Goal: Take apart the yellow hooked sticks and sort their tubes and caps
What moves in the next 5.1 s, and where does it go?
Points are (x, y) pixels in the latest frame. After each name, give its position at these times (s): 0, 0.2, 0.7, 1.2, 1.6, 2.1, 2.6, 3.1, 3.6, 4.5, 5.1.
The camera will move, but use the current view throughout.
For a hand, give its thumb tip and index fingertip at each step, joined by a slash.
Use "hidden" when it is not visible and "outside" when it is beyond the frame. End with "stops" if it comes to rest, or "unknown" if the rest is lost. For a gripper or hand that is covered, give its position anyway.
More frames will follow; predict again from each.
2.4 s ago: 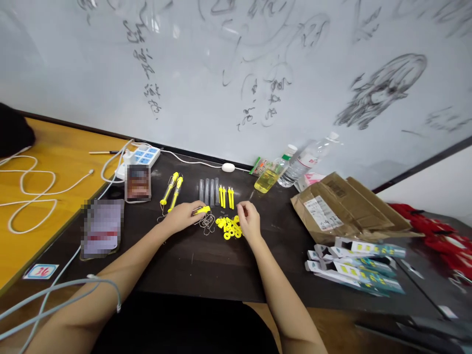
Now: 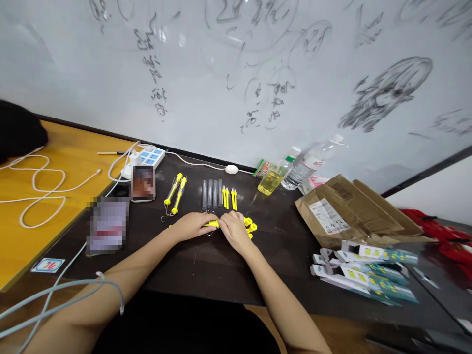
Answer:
yellow hooked stick with spring: (208, 224) (208, 222) (208, 224) (212, 224) (214, 215) (214, 214) (214, 214) (215, 217) (208, 204) (214, 214) (184, 245)
clear plastic tube: (207, 224) (208, 222) (208, 224) (213, 224) (231, 213) (226, 213) (226, 214) (227, 217) (217, 201) (226, 213) (213, 226)
yellow end cap: (215, 224) (217, 221) (216, 224) (221, 222) (240, 212) (236, 213) (239, 215) (239, 218) (228, 199) (237, 211) (224, 218)
left hand: (216, 228)/(219, 224) (216, 228)/(219, 223) (216, 228)/(219, 223) (214, 224)/(217, 215) (210, 211)/(210, 220) (209, 213)/(206, 219) (209, 213)/(206, 218) (210, 215)/(207, 219) (204, 203)/(201, 211) (210, 213)/(208, 219) (216, 219)/(221, 218)
right hand: (220, 221)/(221, 228) (221, 222)/(221, 223) (222, 221)/(222, 228) (226, 217)/(226, 228) (246, 208)/(243, 220) (242, 212)/(242, 214) (243, 210)/(238, 207) (243, 209)/(236, 211) (223, 226)/(230, 226) (234, 215)/(236, 208) (224, 221)/(225, 213)

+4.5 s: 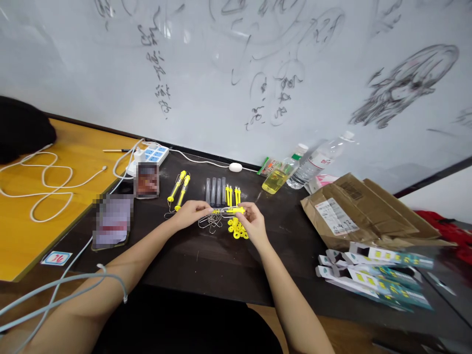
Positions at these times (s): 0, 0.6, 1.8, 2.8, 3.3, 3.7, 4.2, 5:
yellow hooked stick with spring: (217, 211) (186, 242) (185, 251) (186, 259) (186, 260) (185, 256) (189, 260) (182, 256)
clear plastic tube: (229, 210) (215, 224) (211, 222) (210, 227) (210, 230) (210, 227) stops
yellow end cap: (240, 209) (227, 216) (221, 211) stops
left hand: (213, 211)/(210, 217) (219, 217)/(224, 216) (220, 214)/(221, 213) (220, 208)/(220, 218) (222, 212)/(222, 220) stops
right hand: (237, 213)/(239, 206) (226, 219)/(228, 211) (222, 216)/(222, 222) (232, 217)/(226, 225) (235, 216)/(232, 227) (227, 215)/(225, 224) (233, 216)/(226, 223) (236, 213)/(234, 221)

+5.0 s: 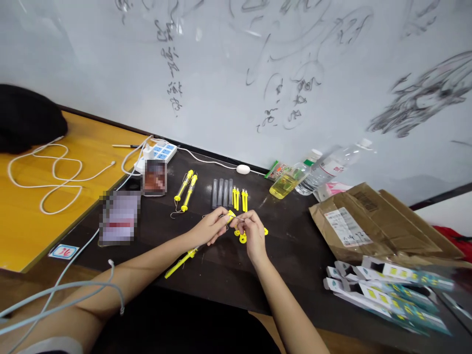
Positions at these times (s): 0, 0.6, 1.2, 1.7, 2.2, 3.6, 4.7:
yellow hooked stick with spring: (187, 258) (187, 257) (187, 259) (195, 267) (193, 268) (187, 262) (187, 264)
right hand: (245, 217)/(242, 225) (238, 223)/(237, 231) (245, 224)/(236, 232) (245, 226)/(240, 238) (246, 225)/(243, 239) (250, 212)/(247, 227) (236, 213)/(243, 226)

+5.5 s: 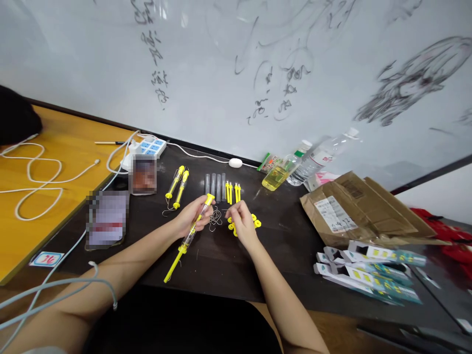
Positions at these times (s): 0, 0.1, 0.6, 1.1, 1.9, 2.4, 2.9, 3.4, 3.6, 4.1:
yellow hooked stick with spring: (180, 255) (180, 254) (178, 256) (174, 258) (173, 245) (178, 240) (207, 215) stops
clear plastic tube: (199, 216) (199, 216) (200, 218) (197, 218) (200, 213) (208, 221) (226, 210) (238, 206) (235, 207) (231, 207)
yellow end cap: (209, 200) (209, 199) (210, 202) (208, 201) (213, 198) (221, 214) (239, 207) (253, 203) (250, 204) (245, 204)
left hand: (208, 196)/(214, 204) (209, 197)/(215, 204) (208, 201)/(216, 206) (206, 202)/(214, 205) (213, 200)/(215, 202) (221, 219)/(219, 220) (212, 204)/(214, 212) (203, 194)/(205, 208) (200, 191)/(207, 207) (192, 185)/(208, 197)
right hand: (233, 208)/(232, 215) (226, 212)/(225, 217) (212, 219)/(209, 219) (212, 219)/(210, 220) (226, 212)/(221, 204) (222, 215)/(220, 212) (243, 203)/(242, 204) (257, 198)/(255, 200) (253, 199)/(251, 201) (250, 200)/(250, 201)

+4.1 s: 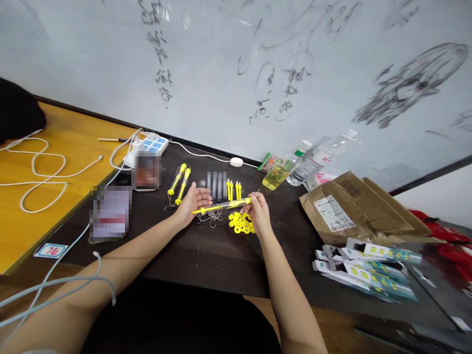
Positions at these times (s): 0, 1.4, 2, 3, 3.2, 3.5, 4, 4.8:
yellow hooked stick with spring: (210, 208) (207, 218) (202, 218) (197, 221) stops
clear plastic tube: (232, 204) (215, 210) (210, 209) stops
yellow end cap: (247, 201) (248, 206) (229, 209) (223, 221) (215, 237) (218, 236) (224, 227) (237, 210)
left hand: (195, 182)/(210, 194) (219, 213)/(216, 209) (222, 212)/(216, 213) (218, 207)/(213, 210) stops
right hand: (252, 196)/(251, 198) (249, 198)/(244, 205) (232, 206)/(229, 206) (223, 217)/(224, 218) (213, 239)/(214, 237) (215, 239)/(215, 237) (220, 231)/(223, 230) (236, 211)/(236, 210)

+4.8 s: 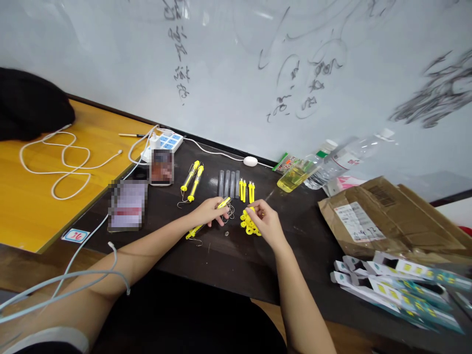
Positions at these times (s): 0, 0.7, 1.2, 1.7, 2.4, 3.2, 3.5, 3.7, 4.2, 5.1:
yellow hooked stick with spring: (206, 219) (207, 219) (207, 219) (207, 218) (207, 217) (219, 224) (228, 220) (230, 217) (232, 216) (239, 216)
clear plastic tube: (219, 207) (219, 208) (220, 207) (218, 206) (218, 205) (230, 208) (252, 201) (257, 199) (261, 199) (268, 198)
yellow end cap: (250, 210) (283, 216) hidden hidden hidden hidden hidden hidden hidden hidden
left hand: (231, 209)/(227, 210) (230, 209)/(227, 210) (230, 209)/(227, 209) (230, 207)/(226, 208) (230, 205)/(226, 207) (234, 202)/(238, 206) (239, 216)/(240, 215) (238, 214)/(238, 217) (235, 213)/(235, 215) (237, 216)/(234, 221)
right hand: (249, 211)/(249, 210) (278, 214)/(281, 216) (273, 209)/(275, 215) (223, 238)/(223, 234) (259, 220)/(256, 218) (226, 213)/(225, 208) (248, 202)/(246, 203) (251, 201)/(250, 202) (256, 200)/(254, 201) (269, 200)/(265, 203)

